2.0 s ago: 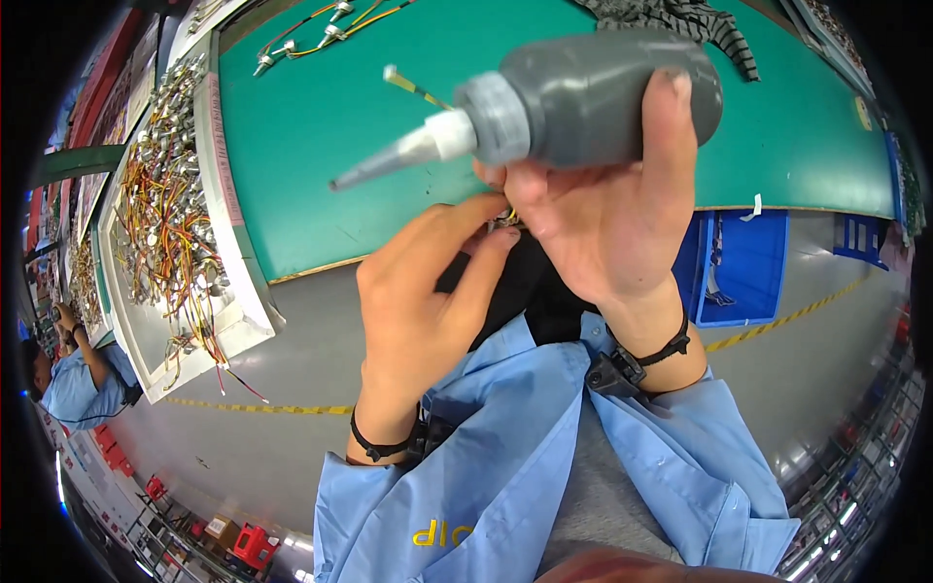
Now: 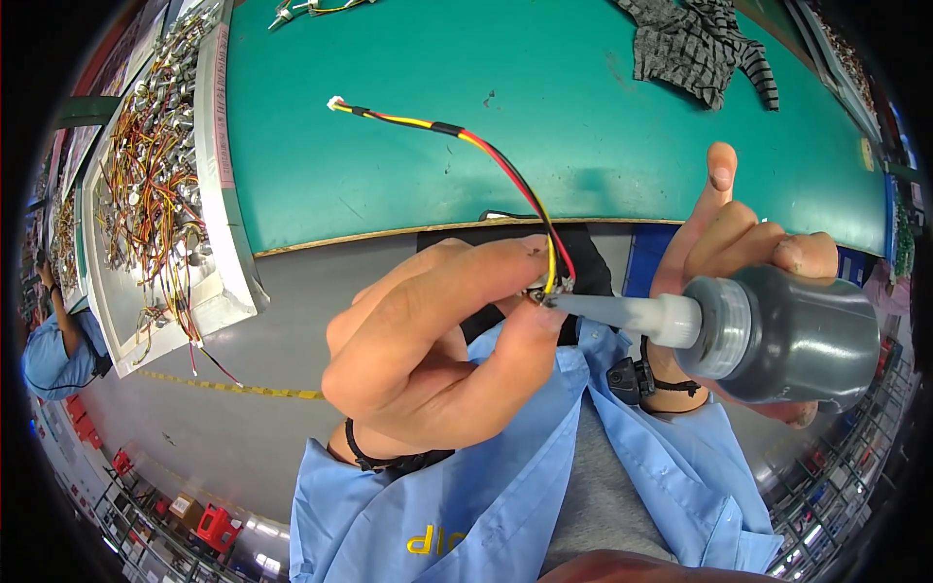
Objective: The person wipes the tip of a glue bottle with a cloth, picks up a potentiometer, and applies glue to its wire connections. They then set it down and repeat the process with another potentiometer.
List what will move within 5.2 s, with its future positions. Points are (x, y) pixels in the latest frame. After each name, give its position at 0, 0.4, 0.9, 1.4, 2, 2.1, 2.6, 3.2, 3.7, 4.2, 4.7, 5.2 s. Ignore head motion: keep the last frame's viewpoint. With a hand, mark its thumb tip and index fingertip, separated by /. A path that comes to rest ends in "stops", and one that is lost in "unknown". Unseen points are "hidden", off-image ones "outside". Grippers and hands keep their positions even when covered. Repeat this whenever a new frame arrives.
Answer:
glue bottle with dark glue: (765, 332) (765, 325) (765, 323) (764, 322) (764, 316) (764, 316) (764, 314) (765, 310) (761, 311) (754, 280) (774, 182) (823, 192)
potentiometer with colored wires: (545, 291) (546, 291) (545, 291) (543, 292) (542, 294) (542, 295) (540, 294) (541, 295) (543, 299) (553, 293) (565, 265) outside
left hand: (534, 300)/(506, 244) (539, 301)/(506, 246) (533, 298)/(506, 247) (535, 298)/(510, 249) (528, 303)/(505, 252) (529, 301)/(502, 251) (513, 305)/(497, 258) (513, 305)/(496, 256) (523, 321)/(515, 249) (535, 322)/(547, 245) (551, 296)/(564, 214) outside
right hand: (782, 353)/(762, 273) (792, 398)/(770, 258) (796, 442)/(784, 253) (799, 430)/(780, 251) (801, 412)/(776, 245) (800, 413)/(775, 246) (803, 409)/(778, 244) (807, 403)/(783, 239) (804, 401)/(775, 231) (818, 344)/(766, 199) (784, 183)/(749, 147) (845, 206)/(812, 153)

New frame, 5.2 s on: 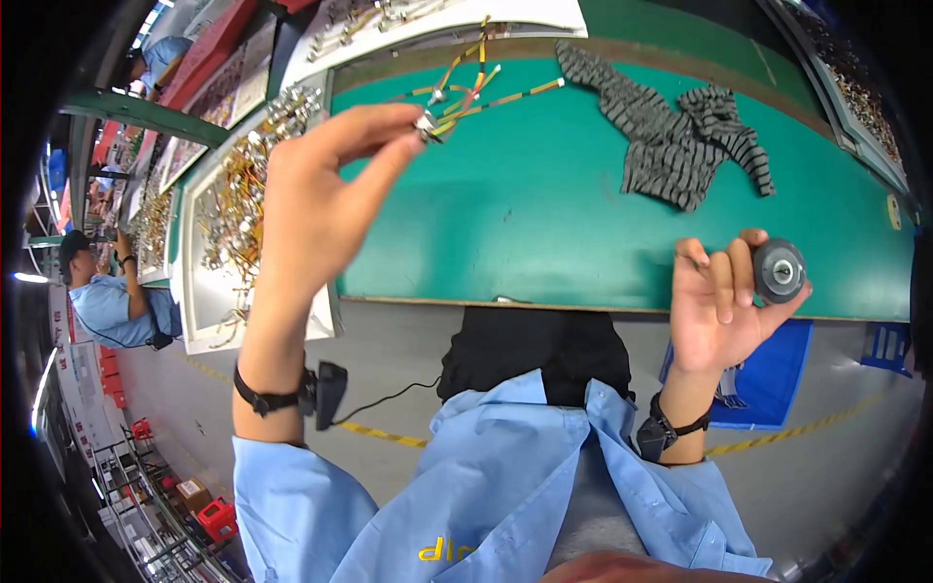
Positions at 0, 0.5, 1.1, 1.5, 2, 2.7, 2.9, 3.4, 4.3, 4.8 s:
glue bottle with dark glue: (778, 271) (825, 206) (818, 176) (815, 177) (816, 169) (792, 263) (786, 258) (749, 203) (662, 130) (745, 228)
potentiometer with colored wires: (429, 127) outside hidden hidden hidden hidden hidden hidden hidden hidden
potentiometer with colored wires: (428, 115) (428, 115) (428, 115) (428, 115) (428, 115) (428, 115) (428, 115) (429, 119) (579, 183) (545, 186)
left hand: (411, 143)/(411, 113) outside outside outside outside (371, 405)/(435, 365) (386, 301)/(429, 256) (422, 126)/(417, 119) (568, 203)/(571, 207) (533, 205)/(542, 201)
right hand: (807, 280)/(764, 237) (847, 222)/(813, 173) (837, 188)/(804, 148) (833, 187)/(800, 150) (834, 177)/(801, 141) (826, 286)/(782, 228) (821, 278)/(773, 226) (790, 219)/(727, 171) (732, 130)/(631, 96) (829, 294)/(749, 135)

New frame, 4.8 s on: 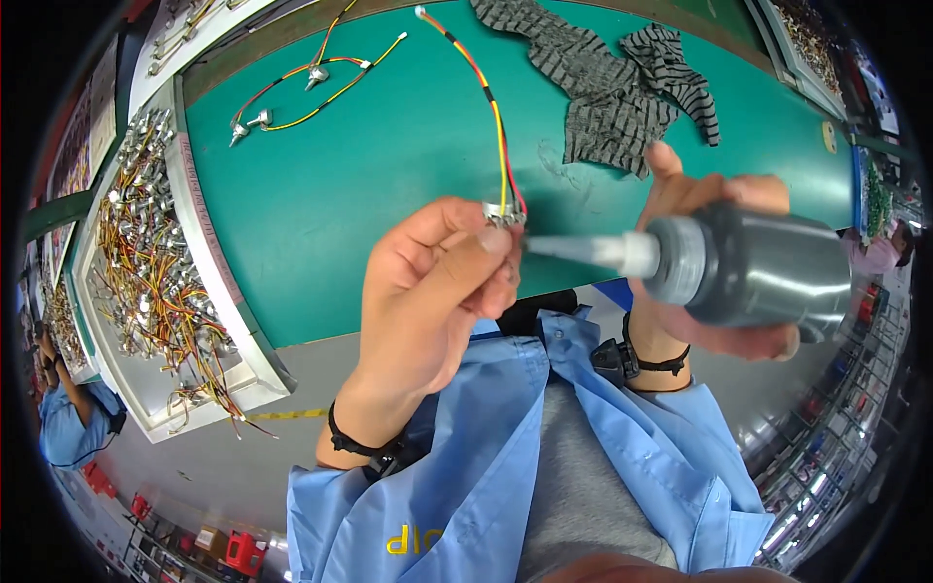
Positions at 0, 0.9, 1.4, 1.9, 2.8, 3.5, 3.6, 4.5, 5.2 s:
glue bottle with dark glue: (736, 265) (720, 289) (718, 287) (715, 283) (719, 284) (720, 291) (720, 291) (721, 289) (728, 252)
potentiometer with colored wires: (501, 216) (509, 237) (510, 237) (510, 237) (515, 241) (521, 245) stops
left hand: (488, 239)/(498, 231) (498, 261)/(492, 258) (498, 261)/(496, 258) (489, 260)/(505, 256) (495, 263)/(515, 270) (507, 279)/(513, 266) (508, 274)/(511, 267) (505, 274)/(507, 264) (501, 269)/(525, 266)
right hand: (805, 340)/(754, 162) (756, 403)/(732, 206) (756, 403)/(733, 207) (752, 396)/(727, 210) (761, 382)/(735, 214) (756, 388)/(733, 221) (756, 386)/(733, 221) (761, 377)/(737, 222) (798, 303)/(753, 168)

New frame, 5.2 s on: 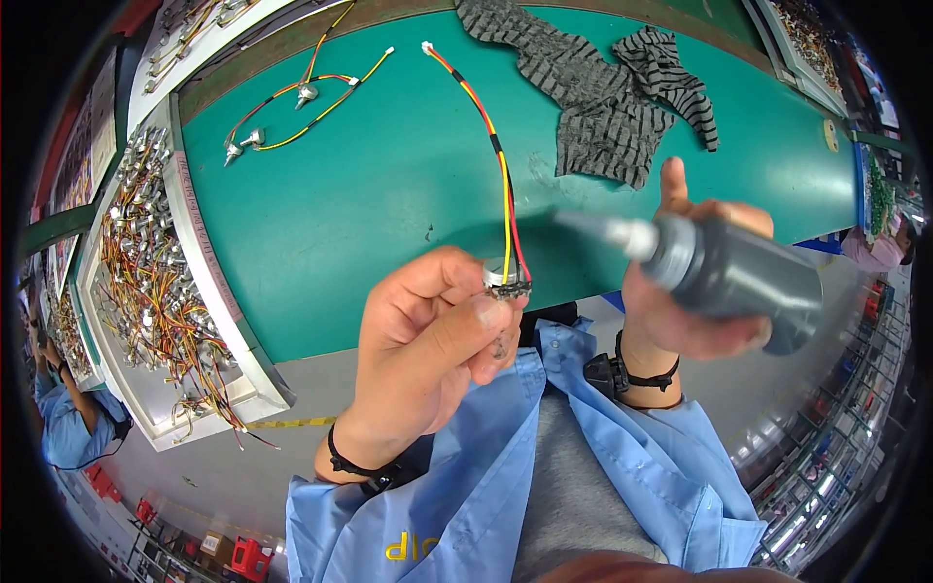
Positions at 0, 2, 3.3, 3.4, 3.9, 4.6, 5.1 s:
glue bottle with dark glue: (725, 270) (703, 168) (713, 174) (712, 187) (603, 239) (603, 221) (675, 368)
potentiometer with colored wires: (503, 278) outside hidden hidden hidden hidden hidden
potentiometer with colored wires: (306, 95) (306, 95) (325, 94) (338, 125) (528, 325) (510, 340) (483, 394)
left hand: (483, 298)/(510, 292) outside (354, 100)/(327, 101) (370, 130)/(343, 137) (499, 296)/(504, 305) (494, 331)/(485, 301) (486, 400)/(448, 373)
right hand: (798, 323)/(752, 180) (727, 170)/(681, 141) (741, 179)/(701, 159) (745, 193)/(696, 169) (699, 219)/(603, 199) (660, 194)/(571, 229) (737, 397)/(695, 284)

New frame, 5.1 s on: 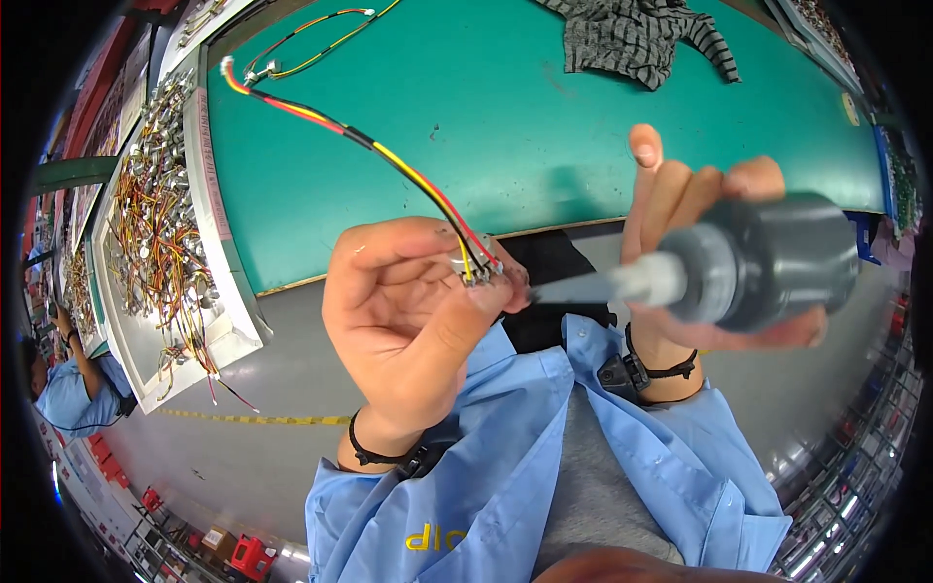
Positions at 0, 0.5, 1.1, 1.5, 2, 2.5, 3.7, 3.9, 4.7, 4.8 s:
glue bottle with dark glue: (744, 265) (735, 307) (738, 310) (734, 306) (733, 304) (736, 303) (734, 317) (733, 313) (740, 301) (740, 300)
potentiometer with colored wires: (480, 268) (521, 279) (521, 283) (516, 284) (513, 288) (513, 290) (515, 298) stops
left hand: (486, 294)/(430, 233) (518, 327)/(466, 272) (525, 329)/(468, 279) (520, 330)/(463, 281) (516, 331)/(459, 284) (516, 332)/(461, 287) (521, 340)/(471, 289) stops
right hand: (824, 303)/(743, 141) (772, 420)/(742, 231) (780, 418)/(737, 245) (781, 416)/(737, 238) (785, 410)/(735, 237) (786, 404)/(738, 236) (773, 431)/(731, 256) (775, 419)/(731, 251) (792, 396)/(735, 243) (794, 392)/(737, 239)

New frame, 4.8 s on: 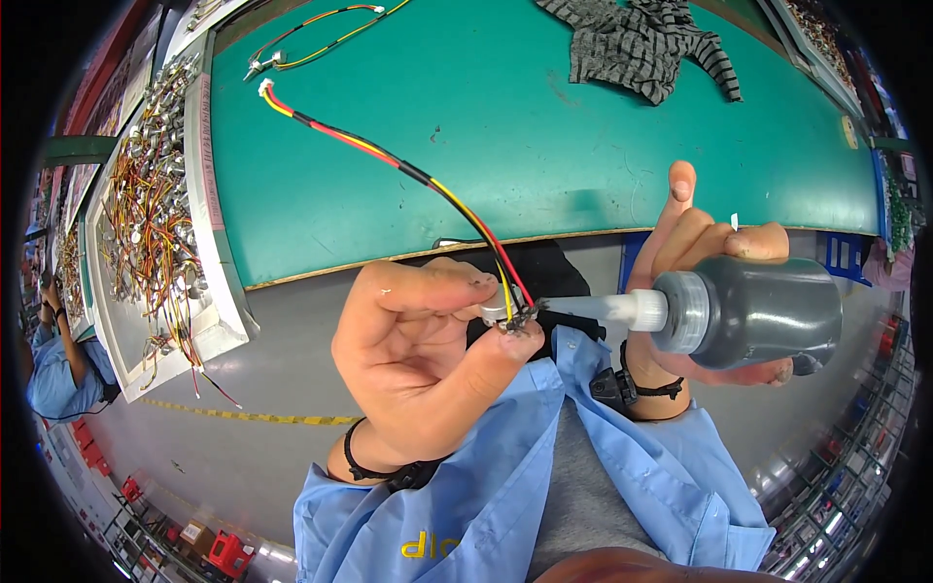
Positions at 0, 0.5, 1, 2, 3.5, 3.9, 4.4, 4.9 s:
glue bottle with dark glue: (735, 312) (733, 306) (736, 308) (736, 169) (724, 227) (731, 174) (757, 128) (755, 123)
potentiometer with colored wires: (503, 308) (504, 306) (505, 310) (494, 247) (529, 199) (322, 72) hidden hidden
left hand: (512, 345)/(464, 290) (512, 342)/(468, 290) (512, 340)/(466, 293) (485, 279)/(473, 210) (527, 219)/(500, 167) (318, 96)/(304, 56) unknown
right hand: (786, 404)/(734, 251) (797, 382)/(743, 223) (785, 404)/(731, 243) (768, 181)/(709, 139) (778, 244)/(705, 155) (770, 189)/(719, 139) (773, 132)/(743, 109) (786, 131)/(746, 118)

